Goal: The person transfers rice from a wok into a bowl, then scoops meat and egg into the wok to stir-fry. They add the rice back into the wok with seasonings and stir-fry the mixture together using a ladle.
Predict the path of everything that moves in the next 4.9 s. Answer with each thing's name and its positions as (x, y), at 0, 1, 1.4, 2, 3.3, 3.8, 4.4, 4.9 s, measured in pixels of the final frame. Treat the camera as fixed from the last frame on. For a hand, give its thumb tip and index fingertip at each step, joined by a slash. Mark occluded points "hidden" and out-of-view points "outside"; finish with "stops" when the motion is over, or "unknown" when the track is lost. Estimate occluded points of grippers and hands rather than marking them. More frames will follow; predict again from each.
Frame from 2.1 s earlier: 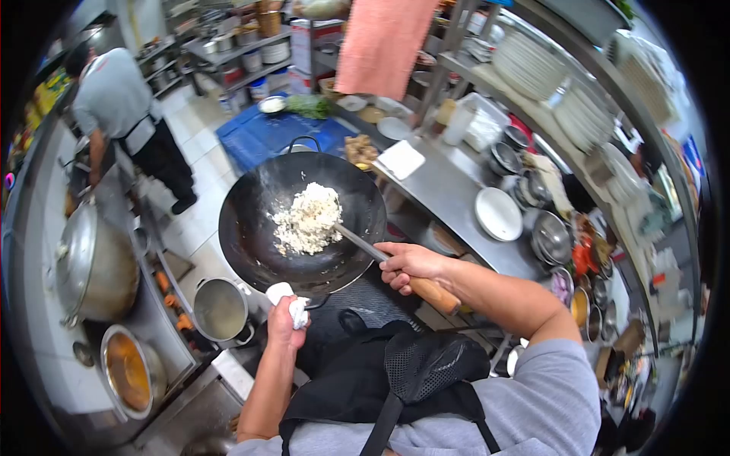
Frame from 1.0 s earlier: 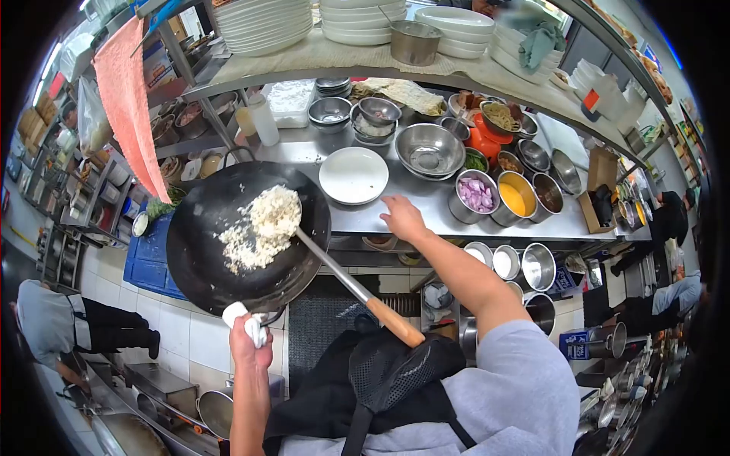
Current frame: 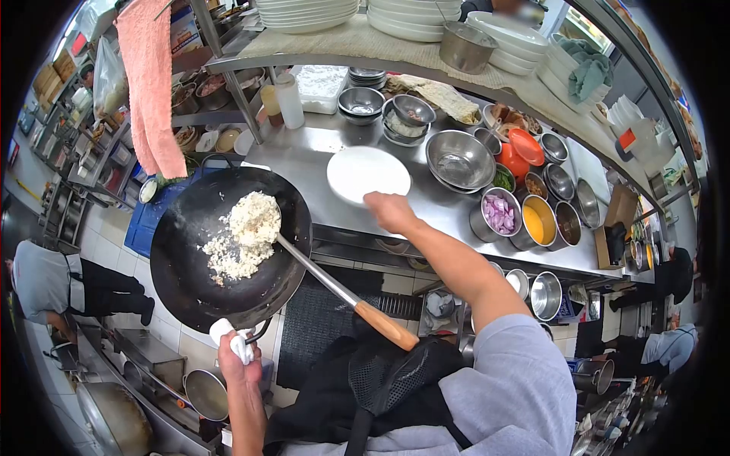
black wok: (230, 249) (243, 249) (228, 287) (213, 285) (194, 267) (239, 212) (266, 170) (266, 165)
steel ladle with wooden handle: (325, 278) (355, 276) (386, 240) (378, 209) (267, 269) (340, 204) (370, 177) (384, 165)
white folded cloth: (232, 339) (251, 321) (236, 350) (224, 348) (219, 344) (248, 292) (268, 251) (266, 247)
left hand: (230, 328)/(236, 329) (253, 311)/(254, 310) (239, 340)/(239, 339) (225, 338)/(226, 339) (221, 336)/(218, 331) (256, 284)/(251, 278) (277, 241)/(270, 238) (274, 241)/(264, 233)
right hand: (377, 209)/(370, 200) (358, 282)/(349, 280) (391, 262)/(393, 226) (397, 245)/(387, 201) (304, 306)/(282, 260) (373, 240)/(355, 203) (412, 204)/(386, 176) (430, 188)/(405, 165)

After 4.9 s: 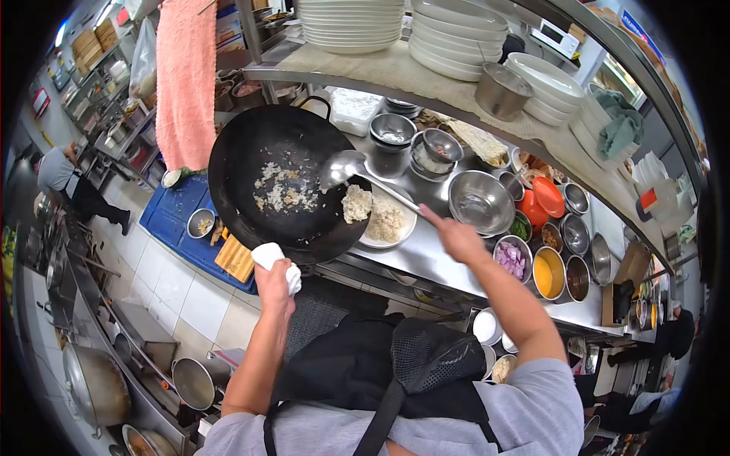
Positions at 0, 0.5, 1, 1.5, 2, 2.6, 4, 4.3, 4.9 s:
black wok: (290, 185) (291, 172) (266, 185) (249, 203) (246, 210) (191, 305) (277, 198) (277, 192) (181, 371)
steel ladle with wooden handle: (405, 202) (452, 215) (441, 236) (424, 253) (428, 242) (252, 282) (394, 212) (448, 219) (225, 330)
white folded cloth: (277, 263) (275, 249) (248, 266) (237, 282) (235, 287) (213, 385) (257, 282) (255, 268) (231, 438)
left hand: (286, 259)/(278, 250) (284, 245)/(274, 234) (256, 258)/(249, 251) (242, 275)/(239, 270) (240, 279)/(237, 275) (208, 378)/(212, 377) (265, 278)/(257, 266) (266, 263)/(257, 255) (223, 432)/(228, 429)
right hand: (446, 231)/(425, 205) (497, 232)/(467, 216) (468, 280)/(462, 247) (447, 298)/(443, 265) (448, 287)/(446, 254) (303, 292)/(270, 271) (437, 248)/(415, 219) (504, 237)/(472, 226) (265, 303)/(250, 300)

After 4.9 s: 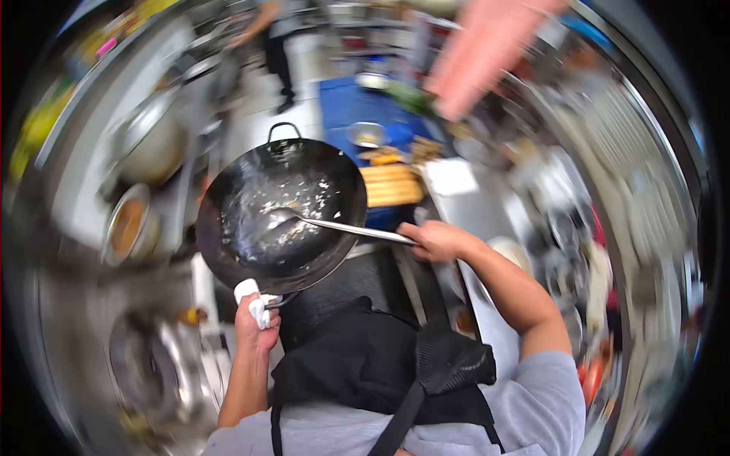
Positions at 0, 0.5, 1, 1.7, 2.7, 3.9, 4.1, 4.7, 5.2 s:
black wok: (282, 215) (133, 379) (132, 384) stops
steel ladle with wooden handle: (359, 230) (166, 318) (150, 339) (141, 346) (131, 361) (131, 353) (146, 333) (122, 364) (128, 357)
white folded cloth: (253, 300) (179, 404) (165, 398) (167, 402) stops
left hand: (252, 290)/(260, 292) (170, 396)/(173, 397) (156, 394)/(160, 395) (160, 398)/(169, 409) stops
right hand: (414, 249)/(404, 234) (209, 289)/(181, 287) (165, 315)/(152, 315) (150, 313)/(140, 331) (145, 331)/(133, 347) (143, 324)/(131, 342) (159, 300)/(145, 319) (136, 347)/(121, 353) (141, 341)/(126, 346)

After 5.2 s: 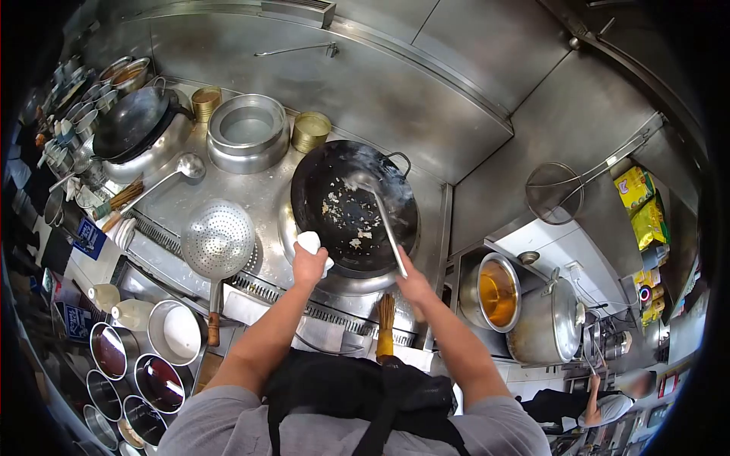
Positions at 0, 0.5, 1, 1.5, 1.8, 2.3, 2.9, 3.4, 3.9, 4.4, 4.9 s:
black wok: (355, 207) (355, 207) (355, 207) (355, 206) (357, 208) (360, 209) (209, 208) (111, 228) (125, 211) (344, 220) (361, 214)
steel ladle with wooden handle: (391, 237) (418, 264) (401, 255) (421, 284) (385, 252) (398, 257) (297, 235) (252, 246) (313, 266) (497, 324) (508, 343)
white folded cloth: (313, 247) (312, 247) (312, 248) (311, 249) (317, 252) (319, 254) (184, 311) (119, 318) (113, 295) (283, 268) (320, 273)
left hand: (323, 245)/(302, 240) (322, 245)/(301, 240) (323, 247)/(302, 241) (320, 238)/(318, 240) (329, 248)/(324, 245) (330, 251)/(328, 251) (194, 307)/(187, 295) (129, 314)/(115, 308) (123, 293)/(110, 283) (290, 259)/(290, 261) (325, 257)/(327, 264)
right hand: (399, 277)/(403, 246) (438, 320)/(435, 286) (422, 297)/(418, 263) (447, 324)/(439, 296) (402, 300)/(399, 269) (413, 305)/(413, 274) (340, 284)/(329, 253) (311, 262)/(279, 247) (365, 298)/(345, 274) (477, 348)/(489, 337) (492, 362)/(505, 352)

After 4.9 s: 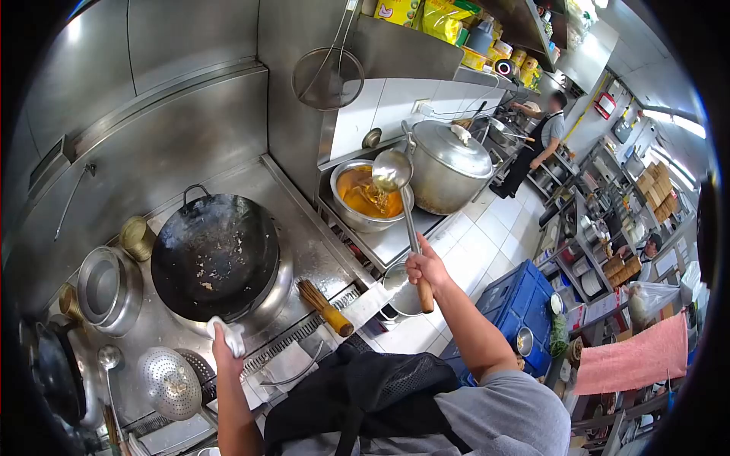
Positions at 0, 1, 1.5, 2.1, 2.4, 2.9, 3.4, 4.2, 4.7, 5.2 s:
steel ladle with wooden handle: (409, 226) (291, 247) (248, 265) outside hidden hidden hidden hidden hidden outside
white folded cloth: (227, 335) (247, 388) stops
left hand: (217, 321)/(227, 322) (258, 390)/(229, 386) (369, 452)/outside outside outside outside outside outside unknown
right hand: (411, 254)/(417, 233) (350, 276)/(326, 252) (287, 278)/(262, 257) outside unknown

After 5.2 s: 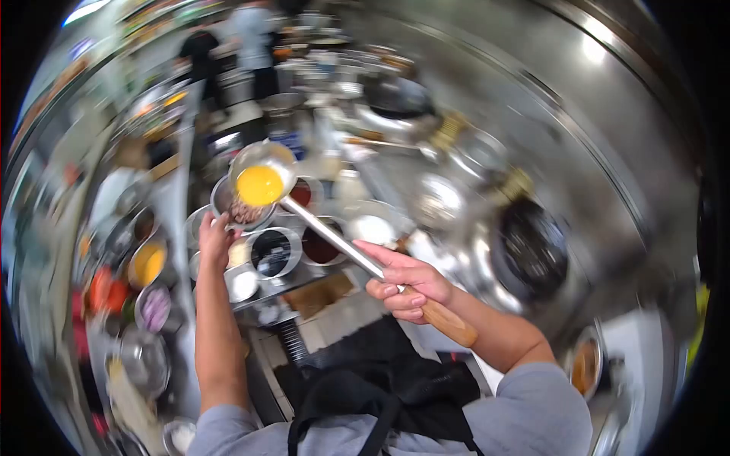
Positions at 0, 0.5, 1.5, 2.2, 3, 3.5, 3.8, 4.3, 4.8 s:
steel ladle with wooden handle: (348, 246) (544, 291) (522, 313) (534, 294) (538, 278) hidden hidden hidden (536, 282)
small steel bowl: (241, 203) (499, 234) (541, 232) (511, 228) (272, 294) outside stops
steel bowl of white rice: (180, 438) (180, 438) (180, 438) (180, 438) (180, 438) (180, 438) (180, 438) (190, 445) (199, 380)
left hand: (226, 211)/(221, 215) (489, 229)/(484, 231) (526, 230)/(529, 230) (502, 232)/(501, 231) (271, 335)/(268, 334) outside outside (176, 454)/(173, 454) (191, 404)/(189, 405)
right hand: (386, 272)/(357, 245) (559, 299)/(560, 288) (512, 339)/(521, 334) (549, 307)/(551, 298) (542, 289)/(537, 284) (502, 304)/(506, 287) (499, 299)/(500, 285) (418, 303)/(412, 287) (460, 369)/(459, 368)

